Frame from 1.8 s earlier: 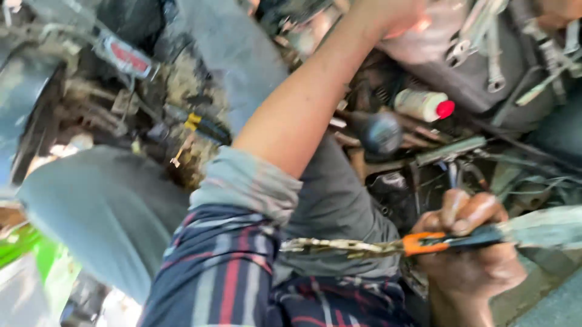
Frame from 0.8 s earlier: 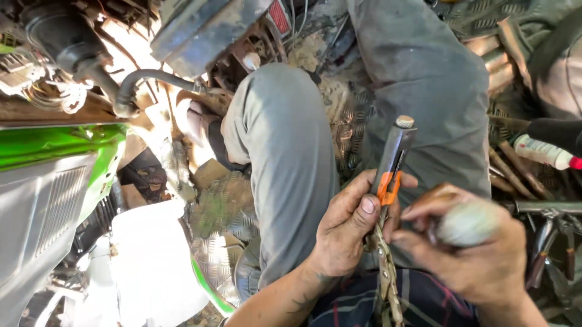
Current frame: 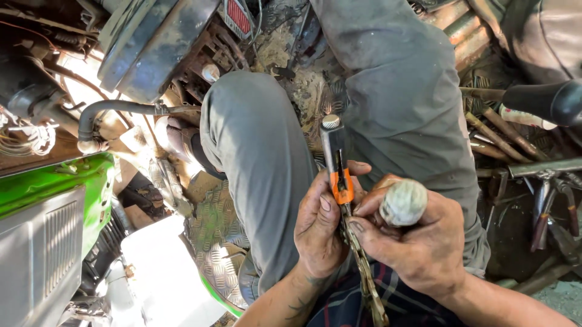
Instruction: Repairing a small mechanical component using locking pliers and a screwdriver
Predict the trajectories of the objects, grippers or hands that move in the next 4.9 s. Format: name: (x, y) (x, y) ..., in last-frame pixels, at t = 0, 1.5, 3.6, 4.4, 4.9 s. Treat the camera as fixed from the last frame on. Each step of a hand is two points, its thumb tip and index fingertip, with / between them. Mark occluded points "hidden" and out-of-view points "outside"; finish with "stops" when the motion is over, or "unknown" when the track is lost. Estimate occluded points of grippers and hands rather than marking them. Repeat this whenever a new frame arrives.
metal locking pliers: (361, 263) (350, 252) (361, 267) (358, 281) (354, 286)
pale-handled screwdriver: (402, 203) (370, 184) (533, 182) (493, 215) (470, 216)
black and orange lever handle: (336, 163) (327, 150) (378, 161) (408, 187) (411, 201)
left hand: (331, 197)/(362, 165) (320, 178)/(350, 168) (359, 186)/(383, 196) (378, 198)/(410, 216) (385, 209)/(404, 230)
right hand: (361, 230)/(362, 219) (347, 200)/(346, 191) outside/(577, 202) (565, 249)/outside (527, 255)/outside

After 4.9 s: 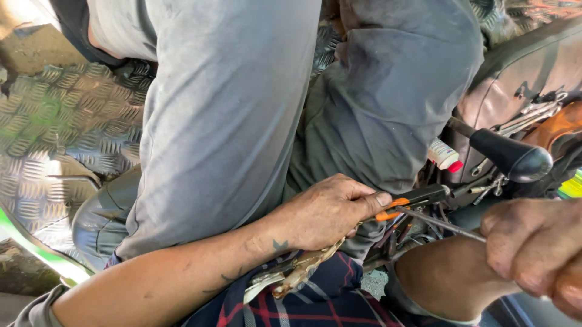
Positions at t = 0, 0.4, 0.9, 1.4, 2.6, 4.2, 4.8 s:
metal locking pliers: (305, 263) (312, 268) (302, 256) (296, 247) (309, 231) (336, 226) (338, 238)
pale-handled screwdriver: (477, 237) (450, 225) (458, 247) (467, 212) (492, 244) (422, 256) (438, 286)
black and orange lever handle: (409, 200) (390, 191) (385, 184) (378, 183) (387, 160) (411, 150) (399, 150)
left hand: (383, 198)/(377, 223) (360, 220)/(358, 210) (359, 211)/(359, 215) (350, 222)/(354, 215) (345, 184)/(362, 187) (378, 160)/(389, 163) (369, 164)/(378, 165)
right hand: (555, 293)/(581, 289) (529, 287)/(513, 280) (502, 290)/(518, 295) (528, 238)/(528, 248) (468, 243)/(458, 248) (440, 288)/(448, 288) outside

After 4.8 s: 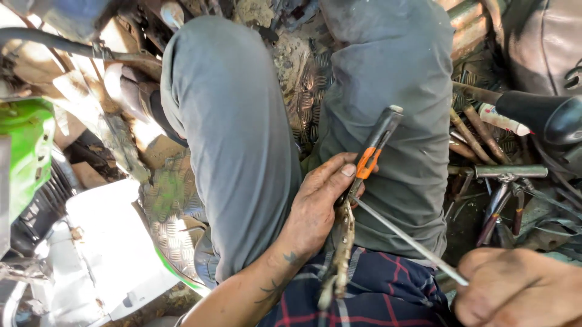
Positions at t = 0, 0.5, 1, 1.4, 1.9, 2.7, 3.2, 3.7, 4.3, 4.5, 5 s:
metal locking pliers: (343, 245) (328, 224) (325, 220) (336, 230) (332, 256) (328, 238) (355, 229) (334, 233) (343, 248) (325, 289) outside
pale-handled screwdriver: (455, 275) (326, 257) (413, 281) (476, 201) (510, 157) (500, 234) (442, 235) (496, 237) (399, 226) (380, 252) (329, 307)
black and orange lever handle: (378, 144) (323, 123) (331, 123) (371, 134) (401, 173) (392, 145) (370, 130) (359, 134) (383, 137) (384, 155) hidden
left hand: (348, 169)/(367, 164) (315, 153)/(340, 153) (315, 152)/(342, 146) (343, 194)/(357, 151) (365, 215)/(382, 183) (343, 198)/(372, 163) (350, 190)/(363, 151) (340, 193)/(359, 153) (337, 205)/(360, 151) (329, 239)/(348, 157) outside/(39, 175)
right hand: (503, 320)/outside (331, 319)/(342, 314) (470, 320)/outside (551, 258)/(551, 279) outside (541, 256)/(576, 275) (542, 269)/(505, 276) (565, 283)/(542, 292) (382, 217)/(365, 193) (355, 217)/(353, 212) (254, 253)/(259, 267)

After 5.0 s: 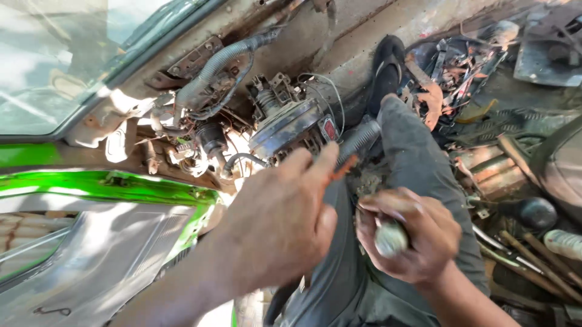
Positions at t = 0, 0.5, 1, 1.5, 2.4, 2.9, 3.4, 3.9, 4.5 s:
metal locking pliers: (289, 289) (334, 243) (323, 256) (328, 249) (338, 292) (332, 296) (304, 258) (327, 152) (300, 162)
pale-handled screwdriver: (389, 238) (363, 226) (349, 219) (355, 210) (551, 251) (473, 232) (397, 212) (410, 230) (377, 312)
black and orange lever handle: (355, 150) (358, 159) (325, 154) (322, 148) (355, 197) (352, 209) (338, 213) (352, 216) (320, 250)
left hand: (323, 206)/(333, 152) (302, 215)/(333, 164) (296, 223)/(323, 178) (310, 215)/(323, 170) (358, 252)/(383, 222) (355, 261)/(381, 235) (316, 239)/(344, 207) (356, 190)/(333, 146) (316, 153)/(337, 175)
right hand: (361, 211)/(368, 204) (316, 221)/(338, 198) (313, 226)/(322, 212) (321, 220)/(327, 207) outside unknown

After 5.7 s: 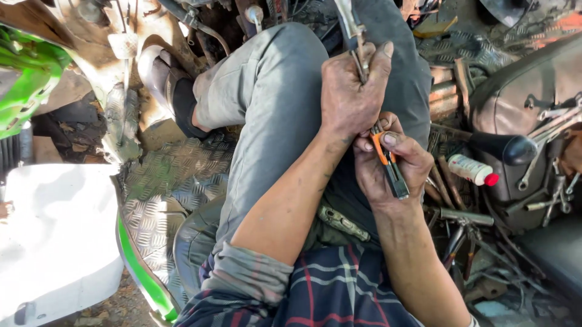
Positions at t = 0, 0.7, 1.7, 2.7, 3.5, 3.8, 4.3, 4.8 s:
metal locking pliers: (357, 53) (394, 88) (371, 98) (454, 94) (387, 37) (384, 66) (395, 83) (401, 64)
black and orange lever handle: (388, 163) (450, 205) (375, 258) (375, 258) (480, 177) (497, 71) (442, 80) (467, 60)
left hand: (387, 51)/(371, 86) (398, 55)/(392, 79) (432, 77)/(476, 91) (413, 95)/(438, 36) (380, 23)/(407, 28) (368, 37)/(403, 58) (394, 91)/(399, 93) (418, 59)/(408, 87)
right hand: (388, 138)/(383, 125) (427, 186)/(429, 174) (429, 163)/(438, 136) (455, 131)/(441, 106) (454, 214)/(457, 183) (456, 120)/(449, 89) (401, 148)/(422, 96) (406, 118)/(425, 94)

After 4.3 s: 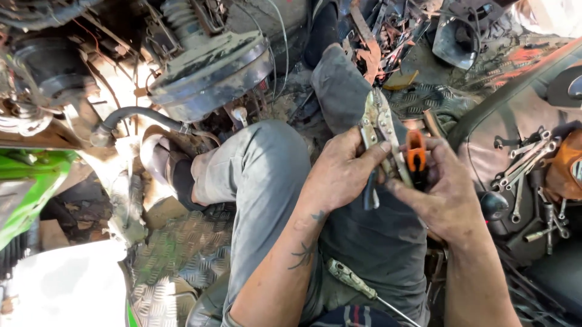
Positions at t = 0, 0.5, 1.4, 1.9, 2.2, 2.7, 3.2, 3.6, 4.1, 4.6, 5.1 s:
metal locking pliers: (381, 136) (381, 121) (403, 168) (529, 266) (483, 283) (502, 282) stops
black and orange lever handle: (416, 159) (432, 148) (483, 180) (471, 294) (442, 300) hidden hidden hidden hidden hidden hidden
small metal pin: hidden hidden hidden hidden hidden (366, 151) (396, 129) (416, 170) (439, 217) (434, 211) hidden
left hand: (381, 150)/(385, 149) (396, 127)/(392, 145) (375, 175)/(398, 145) (357, 128)/(361, 113) (393, 120)/(387, 121) (359, 146)/(363, 127) (392, 126)/(396, 120) (417, 191)/(422, 183) (431, 203)/(438, 200) (429, 209)/(432, 205) (402, 165)/(406, 156)
right hand: (394, 193)/(407, 145) (395, 167)/(409, 145) (412, 207)/(426, 172) (450, 300)/(452, 311) (427, 311)/(434, 313) (428, 314)/(428, 299) (441, 297)/(441, 288) (451, 256)/(456, 246) (444, 226)/(451, 219) (436, 226)/(441, 212) (529, 253)/(538, 242)

